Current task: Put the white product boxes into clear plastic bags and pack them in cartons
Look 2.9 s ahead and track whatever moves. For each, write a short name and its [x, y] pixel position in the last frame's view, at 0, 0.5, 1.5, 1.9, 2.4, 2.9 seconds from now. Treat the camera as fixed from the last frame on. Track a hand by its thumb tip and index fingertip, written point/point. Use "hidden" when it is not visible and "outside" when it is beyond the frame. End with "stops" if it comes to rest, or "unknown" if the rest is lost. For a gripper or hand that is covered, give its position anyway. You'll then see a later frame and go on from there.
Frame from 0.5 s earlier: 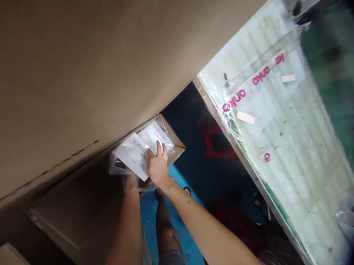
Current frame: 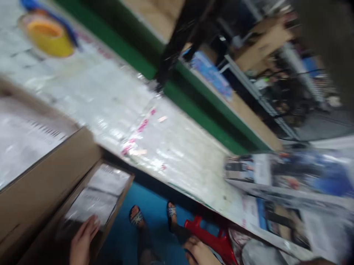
bagged white product box: [288, 179] [288, 179] [286, 172] [347, 166] hidden hidden
right hand: [182, 255]/[174, 250] outside outside outside unknown

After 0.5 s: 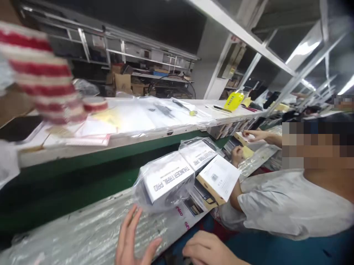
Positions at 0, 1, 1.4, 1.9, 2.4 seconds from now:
bagged white product box: [165, 183] [163, 185] [133, 206] hidden hidden
bagged white product box: [198, 155] [201, 148] [180, 157] outside hidden
right hand: [194, 255]/[182, 254] [186, 160]/[186, 158] [162, 155]/[165, 160] outside unknown

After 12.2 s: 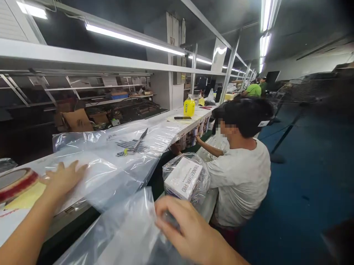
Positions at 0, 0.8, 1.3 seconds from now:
left hand: [87, 160]/[76, 162] outside outside
right hand: [155, 221]/[155, 219] outside outside

